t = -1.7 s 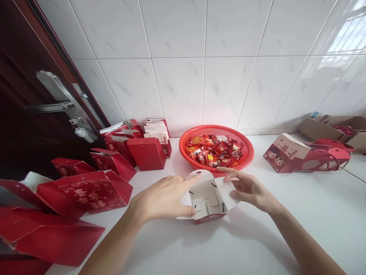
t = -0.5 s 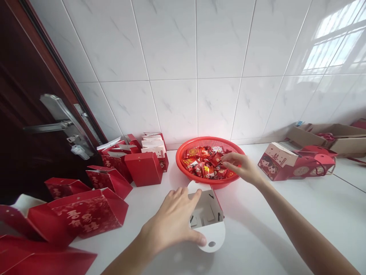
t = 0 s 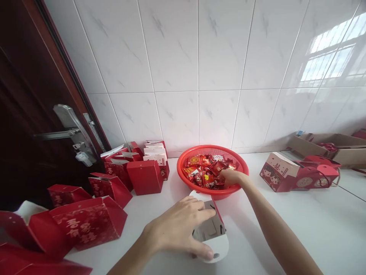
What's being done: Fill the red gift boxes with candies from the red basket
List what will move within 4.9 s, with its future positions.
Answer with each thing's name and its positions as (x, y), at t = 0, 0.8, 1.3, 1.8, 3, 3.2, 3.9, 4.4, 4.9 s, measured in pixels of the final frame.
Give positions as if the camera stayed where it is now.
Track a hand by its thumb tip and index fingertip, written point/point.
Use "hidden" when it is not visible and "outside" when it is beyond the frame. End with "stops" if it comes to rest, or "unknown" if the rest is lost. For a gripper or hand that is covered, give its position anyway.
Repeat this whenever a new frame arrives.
left hand: (218, 260)/(216, 224) (205, 161)/(206, 165) (204, 168)/(202, 164) (205, 170)/(204, 166) (203, 167)/(203, 162) (202, 166)/(204, 161) (206, 172)/(206, 166) (203, 169)/(204, 168) (203, 170)/(205, 168)
right hand: (227, 189)/(221, 186) (206, 170)/(201, 171) (229, 188)/(216, 186) (225, 191)/(218, 193) (212, 159)/(210, 159) (210, 159)/(207, 160) (204, 166)/(205, 165) (218, 190)/(209, 197) (214, 191)/(208, 192)

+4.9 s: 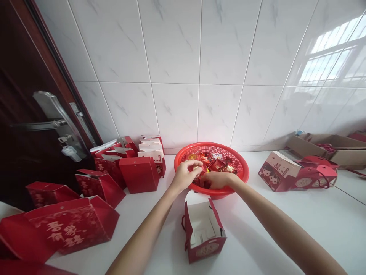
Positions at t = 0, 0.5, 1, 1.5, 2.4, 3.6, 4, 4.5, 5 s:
left hand: (202, 168)/(204, 166) (202, 168)/(203, 166) (197, 163)/(200, 160) (202, 163)/(202, 159) (200, 162)/(197, 159) (203, 161)/(201, 159) (200, 164)/(197, 157) (196, 161)/(196, 157) (200, 164)/(198, 157)
right hand: (212, 190)/(206, 191) (214, 189)/(212, 187) (208, 171)/(209, 168) (207, 165)/(211, 163) (212, 160)/(213, 160) (206, 166)/(197, 155) (205, 165)/(200, 150) (203, 163)/(206, 163) (202, 164)/(206, 163)

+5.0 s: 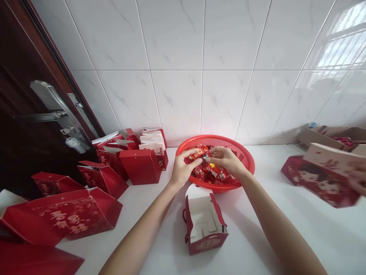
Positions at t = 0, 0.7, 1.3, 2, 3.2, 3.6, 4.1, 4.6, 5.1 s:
bunch of red and orange candy packets: hidden hidden hidden hidden (217, 159) (226, 145) (217, 146) (210, 156) (210, 155)
right hand: (205, 157)/(209, 156) (219, 163)/(214, 162) (228, 157)/(219, 156) (218, 165)/(225, 165) (215, 164)/(219, 164) (219, 145)/(223, 148) (216, 149)/(215, 145) (208, 152)/(205, 152) (208, 157)/(207, 154)

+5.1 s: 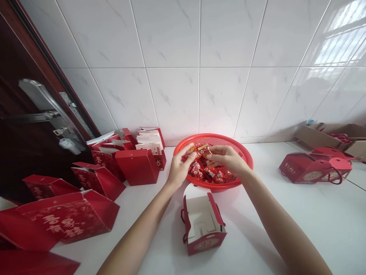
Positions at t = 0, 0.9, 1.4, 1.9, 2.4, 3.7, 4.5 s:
small red gift box with cord handles: (204, 222) (204, 222) (204, 222) (204, 222) (203, 230) (204, 228) (204, 225)
bunch of red and gold wrapped candies: (190, 153) (189, 154) (201, 205) (197, 219) (201, 227) (192, 226) (192, 226)
bunch of red and orange candy packets: (208, 154) (217, 149) (227, 195) (226, 212) (226, 211) (203, 223) (204, 221)
left hand: (196, 152)/(194, 144) (198, 152)/(197, 143) (207, 205)/(216, 209) (196, 226)/(204, 233) (191, 239)/(201, 233) (185, 274)/(209, 223) (196, 263)/(201, 226)
right hand: (205, 156)/(205, 153) (214, 151)/(213, 148) (233, 202)/(227, 194) (233, 220)/(228, 220) (231, 216)/(220, 219) (212, 229)/(206, 228) (211, 224)/(200, 230)

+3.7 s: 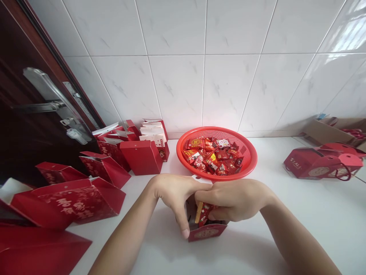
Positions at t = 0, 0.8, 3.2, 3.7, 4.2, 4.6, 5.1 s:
small red gift box with cord handles: (205, 216) (205, 214) (204, 239) (203, 242) (207, 255) (202, 247) (200, 228)
bunch of red and gold wrapped candies: (193, 214) (193, 214) (203, 243) (201, 241) (204, 241) (204, 241) hidden
left hand: (186, 256)/(210, 212) (197, 247)/(203, 214) (188, 234)/(192, 244) (184, 234)/(190, 243) (200, 226)/(211, 224) (188, 232)/(199, 201) (195, 186)/(196, 177)

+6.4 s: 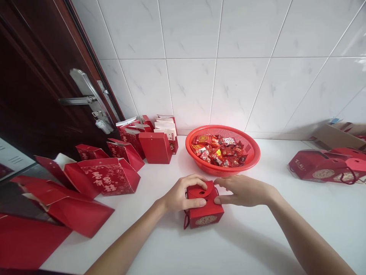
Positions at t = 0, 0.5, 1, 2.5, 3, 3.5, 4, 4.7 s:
small red gift box with cord handles: (204, 205) (203, 206) (203, 205) (202, 201) (206, 206) (284, 174) (288, 168) (292, 162)
left hand: (207, 204)/(207, 192) (206, 199)/(208, 192) (189, 183)/(183, 185) (200, 192)/(205, 176) (205, 195)/(210, 183) (202, 192)/(208, 189) (203, 190)/(207, 192) (201, 189)/(206, 193)
right hand: (214, 199)/(221, 197) (210, 195)/(223, 191) (210, 209)/(211, 199) (198, 192)/(205, 184) (208, 190)/(206, 183) (294, 145)/(294, 142) unknown

